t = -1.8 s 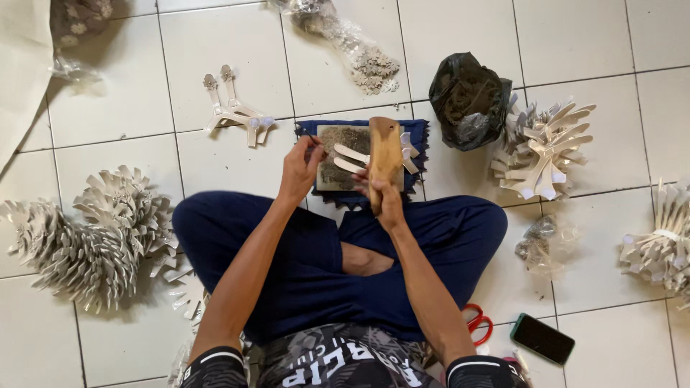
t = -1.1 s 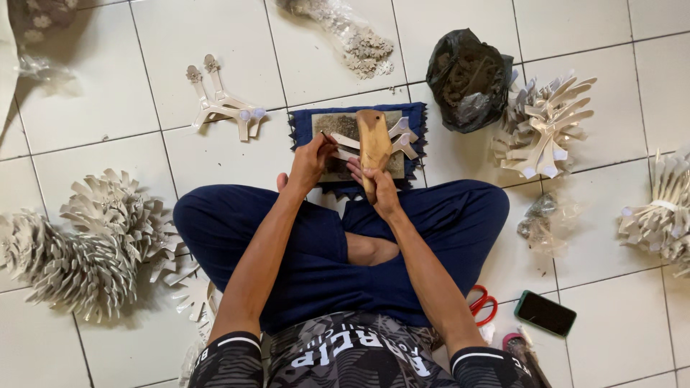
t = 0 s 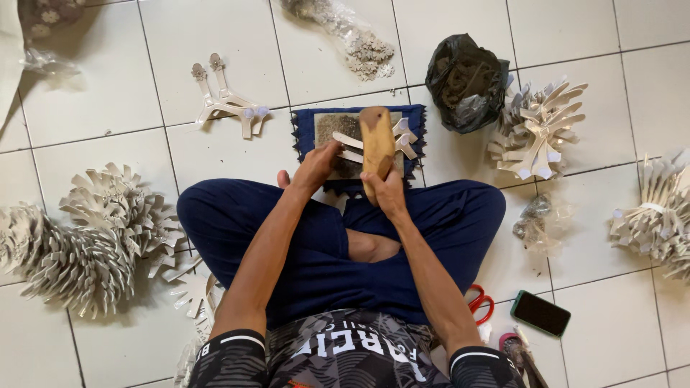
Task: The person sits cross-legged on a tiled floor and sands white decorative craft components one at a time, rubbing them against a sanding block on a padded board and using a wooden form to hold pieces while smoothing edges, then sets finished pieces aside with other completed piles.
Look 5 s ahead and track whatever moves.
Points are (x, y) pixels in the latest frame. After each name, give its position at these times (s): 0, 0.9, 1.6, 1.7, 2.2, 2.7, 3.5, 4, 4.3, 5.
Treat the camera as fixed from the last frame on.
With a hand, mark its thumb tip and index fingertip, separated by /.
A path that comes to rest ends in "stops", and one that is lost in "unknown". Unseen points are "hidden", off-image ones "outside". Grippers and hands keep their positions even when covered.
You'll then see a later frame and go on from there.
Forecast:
wooden mallet: (377, 151) (337, 199) (340, 195) stops
thin metal punch: (333, 144) (268, 133) (292, 137) (292, 136) (171, 108) (223, 110) (269, 121) (275, 133) (285, 126) (313, 133)
white branched strap piece: (367, 149) (375, 152) (395, 154) (402, 156) (310, 101) (239, 95) (225, 85) stops
white branched strap piece: (538, 136) (538, 136) (538, 136) (538, 136) (538, 136) (538, 136) (538, 136) (538, 122) (530, 113) (364, 163)
left hand: (332, 156)/(340, 147) (280, 136)/(284, 136) (304, 142)/(307, 144) (304, 143)/(307, 145) (190, 108)/(198, 104) (220, 114)/(238, 116) (273, 126)/(264, 136) (280, 137)/(270, 145) (293, 132)/(284, 142) (314, 138)/(313, 134)
right hand: (365, 172)/(371, 155) (348, 220)/(350, 190) (409, 152)/(405, 139) (414, 153)/(408, 141) (303, 121)/(306, 116) (251, 120)/(240, 81) (494, 172)/(509, 166) (517, 143)/(538, 132) (496, 147)/(512, 131) (381, 166)/(374, 152)

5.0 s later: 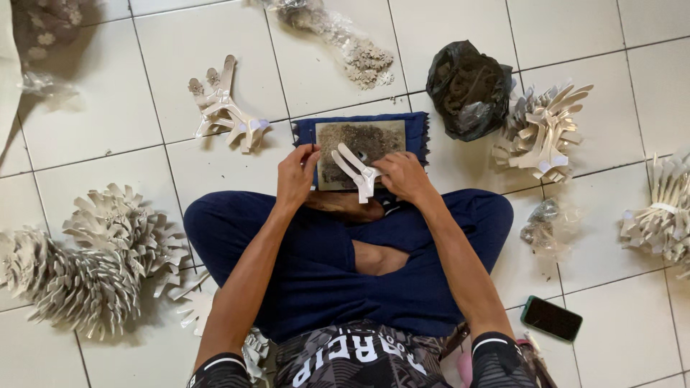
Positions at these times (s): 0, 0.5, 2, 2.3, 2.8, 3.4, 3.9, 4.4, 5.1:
wooden mallet: (344, 205) (334, 202) (371, 147) (362, 149) (361, 162) (370, 167) stops
thin metal punch: (315, 148) (294, 139) (317, 149) (317, 151) (301, 141) (323, 148) stops
white branched strap piece: (367, 175) (369, 173) (371, 170) (370, 166) (374, 160) stops
left hand: (316, 153)/(315, 148) (315, 148)/(310, 153) (333, 157)/(320, 161) (333, 159)/(321, 164) (317, 149)/(311, 149) (327, 158)/(329, 154) stops
right hand: (383, 177)/(376, 163) (349, 223)/(347, 195) (362, 157)/(358, 157) (358, 164)/(361, 164) (352, 174)/(348, 162) (362, 177)/(353, 164) stops

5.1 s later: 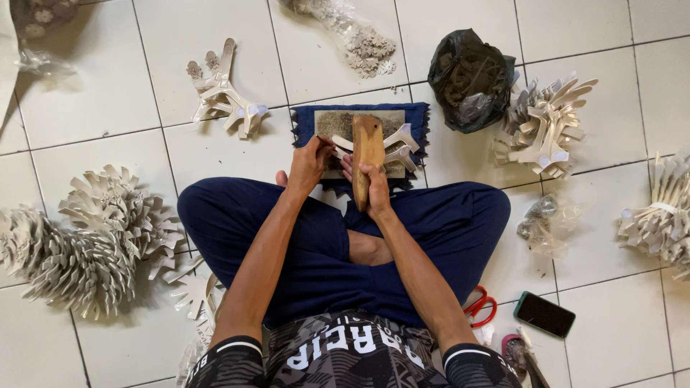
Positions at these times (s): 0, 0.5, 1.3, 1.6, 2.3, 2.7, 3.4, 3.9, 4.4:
wooden mallet: (367, 157) (381, 158) (353, 172) (388, 147) (376, 157) (377, 157) (410, 133) (360, 169) (334, 192)
thin metal punch: (323, 139) (327, 141) (309, 131) (303, 128) (327, 132) (330, 132) (340, 137) (309, 130) (277, 122)
left hand: (328, 146)/(329, 143) (331, 149)/(330, 147) (334, 156)/(340, 151) (311, 138)/(314, 137) (333, 139)/(335, 137) (335, 140)/(336, 138) (337, 146)/(343, 140) (321, 127)/(322, 123) (291, 130)/(297, 132)
right hand: (364, 165)/(351, 155) (377, 166)/(365, 154) (354, 189)/(372, 166) (373, 162)/(368, 152) (367, 168)/(359, 158) (368, 165)/(360, 157) (386, 166)/(399, 146) (355, 200)/(370, 174) (396, 165)/(386, 138)

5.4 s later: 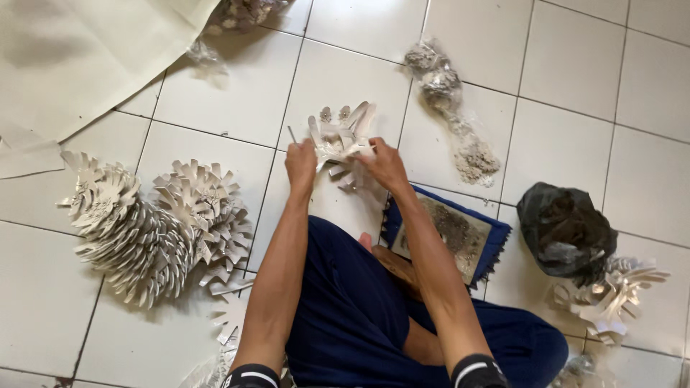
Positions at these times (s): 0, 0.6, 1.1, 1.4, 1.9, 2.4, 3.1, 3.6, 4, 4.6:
wooden mallet: (397, 269) (397, 269) (397, 269) (397, 269) (397, 269) (397, 269) (397, 269) (397, 269) (397, 269) (389, 253)
thin metal punch: (292, 136) (302, 118) (402, 200) (461, 249) (452, 247) (382, 199) (384, 180) (392, 191) (385, 196) (386, 194)
white branched strap piece: (341, 145) (349, 142) (342, 129) stops
white branched strap piece: (612, 296) (612, 296) (612, 296) (607, 288) (589, 267) (485, 246) (410, 229) (427, 235) stops
left hand: (305, 140)/(308, 148) (315, 125)/(311, 131) (409, 209)/(409, 205) (454, 255)/(450, 254) (445, 255)/(435, 258) (389, 209)/(381, 215) (396, 199)/(380, 197) (404, 208)/(389, 198) (395, 208)/(383, 213) (394, 207)/(384, 212)
right hand: (353, 153)/(368, 138) (356, 167)/(366, 150) (511, 295)/(523, 293) (563, 293)/(582, 297) (565, 274)/(575, 276) (473, 257)/(479, 250) (417, 240)/(419, 228) (438, 245)/(443, 236) (445, 241)/(451, 224) (389, 274)/(404, 251)

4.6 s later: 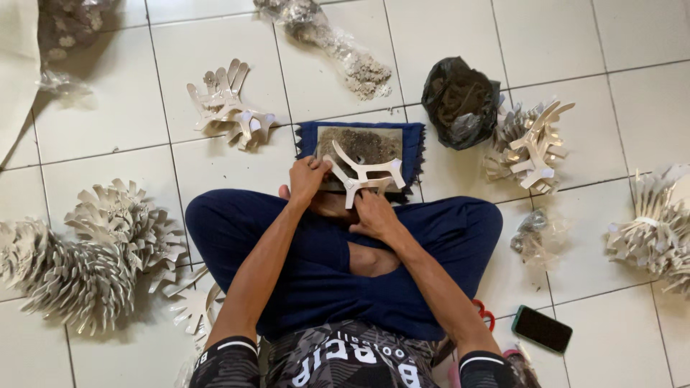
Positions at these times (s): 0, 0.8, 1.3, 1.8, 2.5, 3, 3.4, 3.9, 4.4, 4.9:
wooden mallet: (335, 206) (410, 163) (373, 165) (372, 169) (379, 171) (379, 170) (398, 159) (384, 164) (410, 157) (375, 163)
thin metal punch: (316, 154) (318, 160) (299, 148) (322, 158) (324, 156) (328, 158) (329, 164) (308, 151) (307, 154) (327, 149)
left hand: (329, 163)/(322, 171) (339, 168)/(330, 178) (312, 155)/(315, 156) (331, 166)/(332, 161) (328, 164)/(330, 163) (326, 168)/(332, 165) (327, 174)/(335, 169) (316, 161)/(319, 159) (318, 163)/(320, 164) (331, 155)/(334, 153)
right hand: (351, 226)/(356, 200) (401, 180)/(385, 166) (361, 180)/(349, 169) (358, 187)/(350, 175) (366, 186)/(356, 178) (366, 187)/(357, 179) (370, 195)/(384, 181) (364, 190)/(369, 182) (393, 179)/(382, 171) (361, 179)/(353, 173)

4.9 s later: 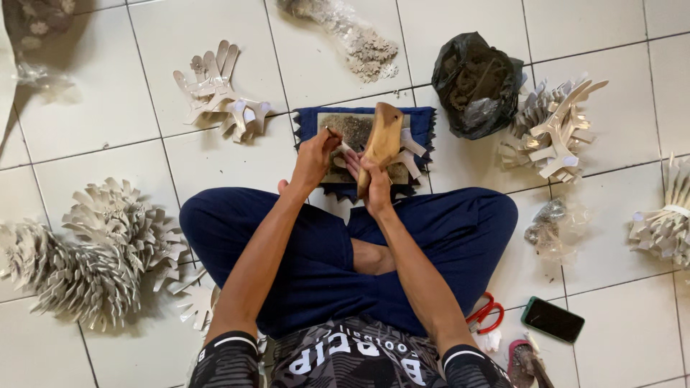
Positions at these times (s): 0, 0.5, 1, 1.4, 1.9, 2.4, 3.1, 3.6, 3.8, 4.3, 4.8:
wooden mallet: (381, 147) (387, 152) (388, 149) (389, 154) (439, 130) (447, 145) stops
thin metal punch: (329, 130) (329, 135) (341, 138) (337, 135) (332, 130) (327, 125) (205, 102) (218, 89) (223, 83) (341, 123) (447, 160)
white branched strap piece: (370, 160) (373, 164) (373, 162) (375, 160) (382, 160) (375, 159) (270, 84) (225, 96) (222, 92) stops
left hand: (334, 137)/(337, 135) (332, 142)/(336, 140) (340, 149)/(342, 140) (339, 148)/(347, 140) (329, 145)/(319, 153) (341, 141)/(329, 141) (230, 102)/(226, 112) (241, 112)/(231, 113) (240, 100)/(225, 91) (396, 148)/(390, 143) (440, 168)/(435, 166)
right hand: (366, 161)/(358, 154) (371, 168)/(364, 159) (368, 162)/(365, 154) (373, 178)/(384, 166) (429, 154)/(465, 132) (395, 168)/(384, 143) (285, 96)/(290, 85) (254, 91)/(261, 70) (300, 121)/(309, 102) (518, 168)/(532, 161) (521, 131)/(534, 128)

